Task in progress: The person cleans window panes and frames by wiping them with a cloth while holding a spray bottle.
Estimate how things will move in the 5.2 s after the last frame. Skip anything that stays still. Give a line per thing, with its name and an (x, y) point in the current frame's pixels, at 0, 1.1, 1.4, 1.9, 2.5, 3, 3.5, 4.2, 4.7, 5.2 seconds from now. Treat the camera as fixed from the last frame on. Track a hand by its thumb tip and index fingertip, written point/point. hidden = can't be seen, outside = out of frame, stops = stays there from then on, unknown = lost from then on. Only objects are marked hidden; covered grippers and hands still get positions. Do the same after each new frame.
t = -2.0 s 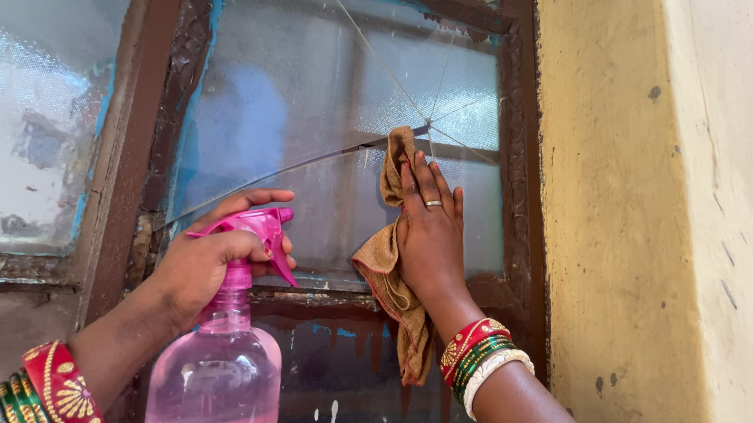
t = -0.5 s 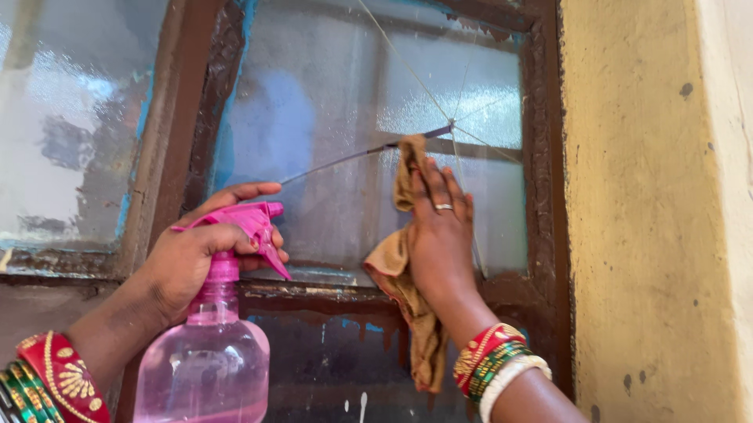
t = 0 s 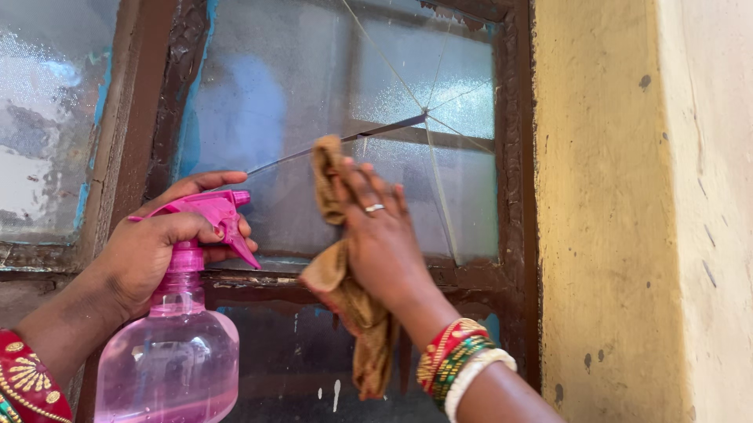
tan cleaning cloth: (344, 276) (399, 288) (386, 288) (309, 290) (384, 272) (316, 291) (394, 274) (422, 270) (445, 276) (288, 298)
right hand: (358, 219)/(339, 172) (409, 248)/(408, 202) (402, 246)/(405, 198) (317, 246)/(288, 191) (402, 229)/(397, 182) (327, 246)/(298, 194) (412, 231)/(401, 183) (441, 231)/(439, 176) (460, 234)/(465, 190) (314, 253)/(311, 197)

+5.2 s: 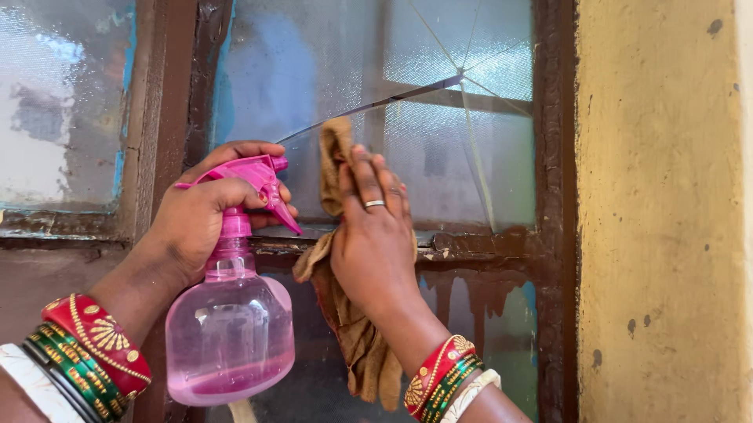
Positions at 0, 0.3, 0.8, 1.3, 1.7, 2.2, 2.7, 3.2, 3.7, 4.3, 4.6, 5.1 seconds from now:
pink spray bottle: (231, 300) (232, 297) (232, 298) (238, 299) (276, 323) (113, 323) outside outside outside outside outside outside
tan cleaning cloth: (332, 264) (399, 262) (421, 266) (356, 280) (450, 304) (367, 238) (81, 193) (62, 209) outside (62, 176) outside (75, 186)
left hand: (253, 202)/(278, 154) (257, 203)/(279, 154) (257, 200)/(278, 154) (264, 206)/(287, 162) (280, 212)/(276, 170) (151, 181)/(161, 128) outside outside outside outside outside outside
right hand: (355, 220)/(352, 164) (413, 227)/(401, 176) (438, 231)/(440, 181) (374, 238)/(357, 190) (465, 258)/(455, 213) (385, 176)/(381, 121) (114, 131)/(75, 40) (81, 157)/(71, 96) outside (75, 121)/(57, 57) (4, 154)/outside (94, 136)/(84, 75)

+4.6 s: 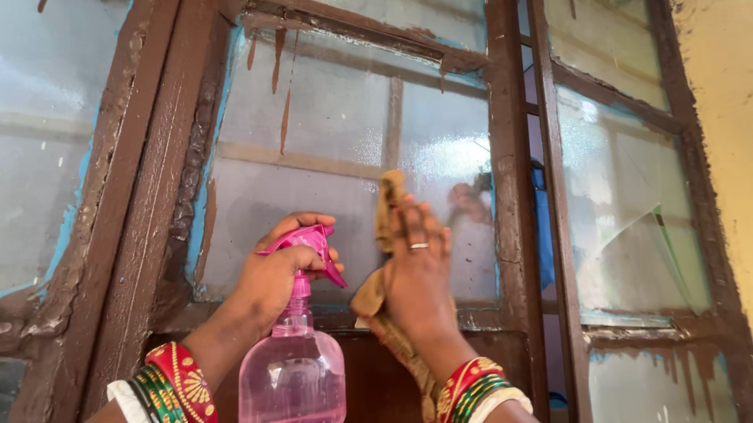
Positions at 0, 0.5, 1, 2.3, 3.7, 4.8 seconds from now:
pink spray bottle: (294, 347) (288, 341) (244, 346) (238, 357) (163, 348) (303, 291)
tan cleaning cloth: (379, 291) (433, 286) (310, 299) (418, 294) (398, 252) (367, 346)
left hand: (312, 262)/(330, 226) (309, 269)/(327, 230) (268, 255)/(288, 219) (264, 262)/(281, 209) (224, 220)/(203, 137) (299, 192)/(252, 125)
right hand: (394, 262)/(397, 211) (452, 248)/(459, 206) (329, 274)/(325, 221) (434, 253)/(434, 211) (416, 207)/(429, 167) (387, 318)/(398, 266)

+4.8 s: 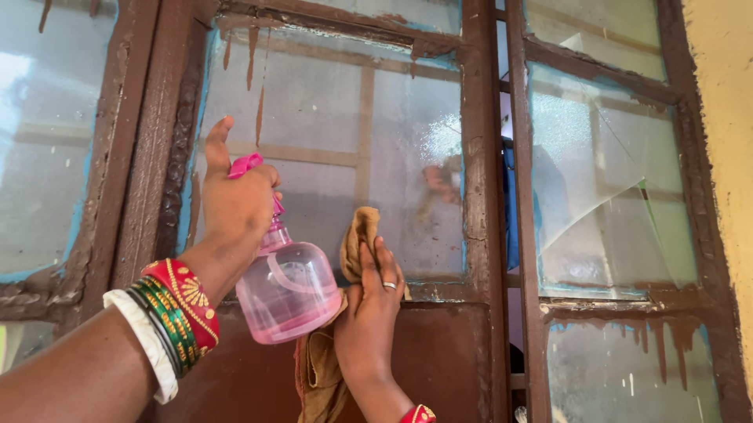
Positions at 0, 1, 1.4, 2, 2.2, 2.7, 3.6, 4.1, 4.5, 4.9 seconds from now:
pink spray bottle: (280, 268) (263, 264) (266, 257) (219, 265) (192, 277) (173, 310) (183, 310) stops
tan cleaning cloth: (335, 315) (298, 337) (286, 341) (339, 299) (341, 265) (286, 241) (395, 282) (300, 292) (399, 264) (301, 232)
left hand: (272, 180)/(226, 121) (270, 176)/(238, 116) (308, 223)/(299, 191) (251, 210)/(252, 167) (226, 222)/(233, 182) (211, 253)/(237, 225) (210, 253)/(230, 219) (206, 253)/(227, 219) (203, 254)/(227, 221) (209, 253)/(226, 214)
right hand: (355, 291)/(365, 245) (254, 332)/(329, 253) (252, 322)/(325, 254) (345, 249)/(346, 206) (344, 219)/(356, 185) (292, 199)/(296, 155) (408, 238)/(414, 201) (306, 257)/(302, 212) (410, 224)/(412, 185) (312, 184)/(317, 148)

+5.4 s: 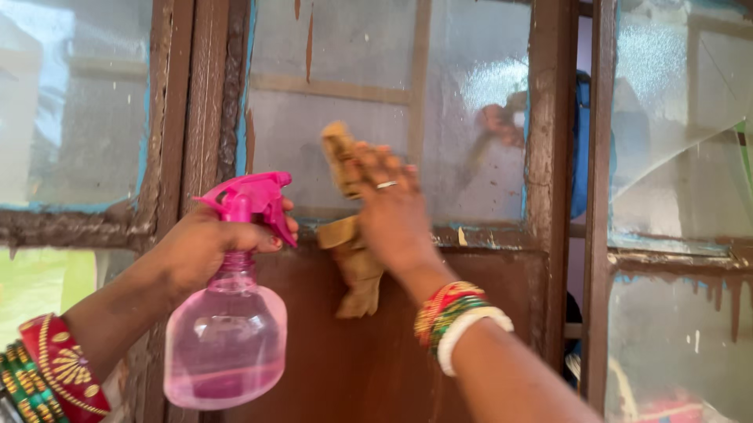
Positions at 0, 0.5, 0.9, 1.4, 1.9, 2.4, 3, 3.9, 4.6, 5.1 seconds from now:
pink spray bottle: (229, 308) (276, 353) outside outside outside outside outside outside outside outside
tan cleaning cloth: (349, 229) (416, 293) (343, 365) (435, 343) (309, 330) (439, 365) (311, 328) (394, 418) (389, 360) outside
left hand: (268, 245)/(285, 208) (303, 287)/(313, 251) (310, 349)/(320, 310) (323, 373)/(328, 331) (293, 368)/(302, 329) (288, 382)/(296, 340) (274, 401)/(282, 353) outside outside/(280, 402) outside/(287, 407)
right hand: (371, 207)/(355, 160) (431, 269)/(441, 220) (357, 343)/(342, 301) (449, 319)/(460, 275) (308, 345)/(310, 301) (456, 337)/(458, 296) (323, 355)/(312, 306) (398, 410)/(409, 356) (410, 347)/(397, 297) (465, 405)/(477, 356)

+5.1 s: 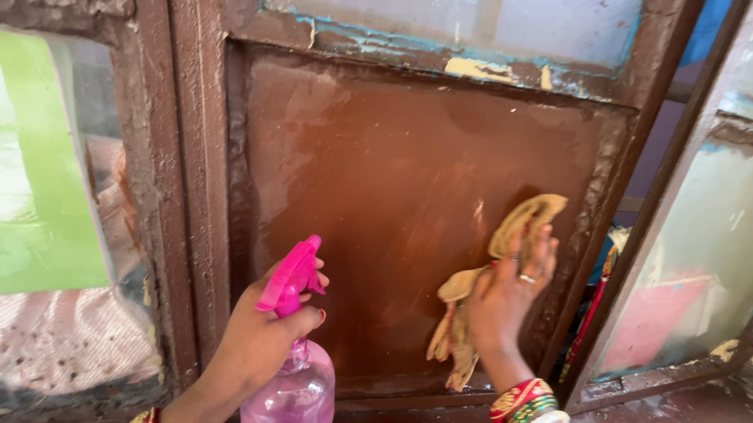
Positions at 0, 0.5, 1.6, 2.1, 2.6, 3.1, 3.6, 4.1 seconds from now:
pink spray bottle: (291, 352) (252, 380) (273, 386) (275, 332) (344, 101) (324, 48) (323, 62) (319, 58)
tan cleaning cloth: (476, 284) (307, 282) (386, 297) (374, 280) (484, 52) (560, 30) outside (543, 12)
left hand: (316, 317)/(319, 262) (279, 336)/(286, 281) (302, 347)/(305, 293) (308, 278)/(312, 229) outside outside outside outside
right hand: (496, 270)/(520, 224) (312, 308)/(311, 260) (369, 331)/(388, 280) (390, 292)/(373, 242) (504, 19)/outside outside outside outside

